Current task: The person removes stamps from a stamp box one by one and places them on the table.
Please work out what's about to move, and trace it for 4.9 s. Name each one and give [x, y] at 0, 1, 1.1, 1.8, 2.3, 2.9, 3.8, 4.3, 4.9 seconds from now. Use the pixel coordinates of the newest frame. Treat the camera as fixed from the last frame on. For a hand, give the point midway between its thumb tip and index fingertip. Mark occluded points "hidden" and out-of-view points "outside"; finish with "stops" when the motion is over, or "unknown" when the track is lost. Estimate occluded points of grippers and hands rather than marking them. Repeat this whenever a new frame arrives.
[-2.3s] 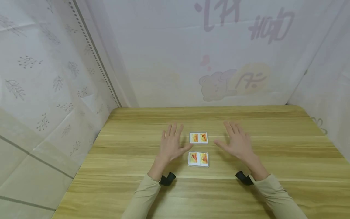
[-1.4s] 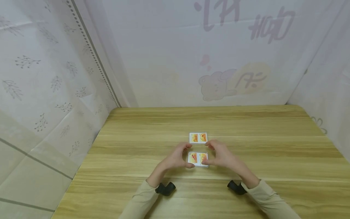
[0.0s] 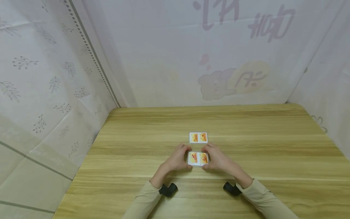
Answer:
clear plastic box lid: [198, 158] [198, 157] [199, 157] [207, 155] [215, 154] [225, 154] [236, 154] [240, 156] [245, 157]
right hand: [198, 162] [200, 159] [201, 159] [210, 157] [217, 155] [226, 156] [237, 156] [242, 157] [246, 158]

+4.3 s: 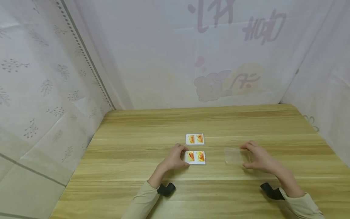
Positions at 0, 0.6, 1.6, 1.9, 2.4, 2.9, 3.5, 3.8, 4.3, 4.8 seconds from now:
clear plastic box lid: [237, 156] [242, 157] [246, 158] stops
right hand: [238, 158] [243, 158] [247, 159] [247, 159] [247, 159] [239, 153] [227, 150] [220, 150] [211, 151] [204, 152]

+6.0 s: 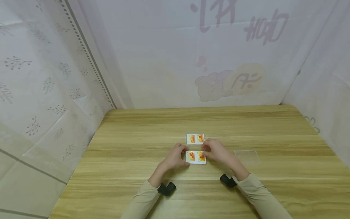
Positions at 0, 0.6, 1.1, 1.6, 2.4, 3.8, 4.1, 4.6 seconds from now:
yellow and red stamp: [202, 156] [202, 156] [202, 156] [202, 156] [202, 156] [205, 154] [206, 155] [210, 156]
right hand: [198, 153] [198, 153] [198, 154] [198, 154] [199, 153] [202, 150] [204, 151] [207, 152]

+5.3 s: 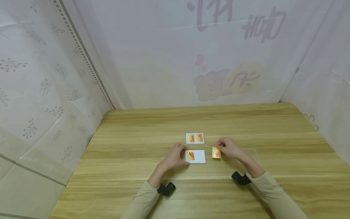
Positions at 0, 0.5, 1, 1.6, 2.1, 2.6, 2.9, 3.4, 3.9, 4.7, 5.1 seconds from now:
yellow and red stamp: [217, 153] [222, 154] [226, 154] stops
right hand: [213, 149] [218, 149] [222, 149] [223, 149] [223, 148] [215, 144] [211, 143] [203, 143] [194, 146] [188, 152] [188, 153]

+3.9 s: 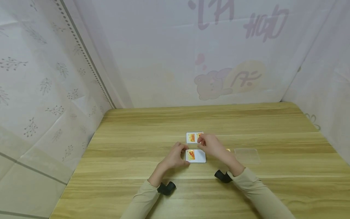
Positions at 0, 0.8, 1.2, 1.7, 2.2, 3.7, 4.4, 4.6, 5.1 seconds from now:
yellow and red stamp: [191, 155] [191, 155] [191, 155] [192, 155] [192, 155] [192, 154] [199, 152] [202, 152] [209, 152]
right hand: [195, 146] [188, 152] [188, 153] [188, 154] [189, 153] [190, 151] [198, 150] [200, 150] [208, 150]

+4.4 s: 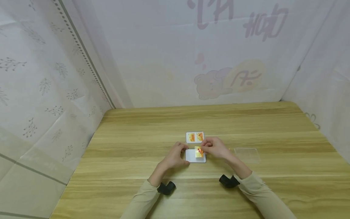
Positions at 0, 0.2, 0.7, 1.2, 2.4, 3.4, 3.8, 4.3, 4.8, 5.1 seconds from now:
yellow and red stamp: [199, 152] [202, 151] [209, 152] [213, 152] stops
left hand: [185, 158] [185, 158] [185, 158] [184, 158] [185, 158] [185, 158] [186, 155] [194, 148] [206, 148] [213, 148]
right hand: [197, 150] [200, 149] [207, 149] [211, 150] [212, 150] [211, 149] [212, 146] [219, 145] [226, 144] [231, 144]

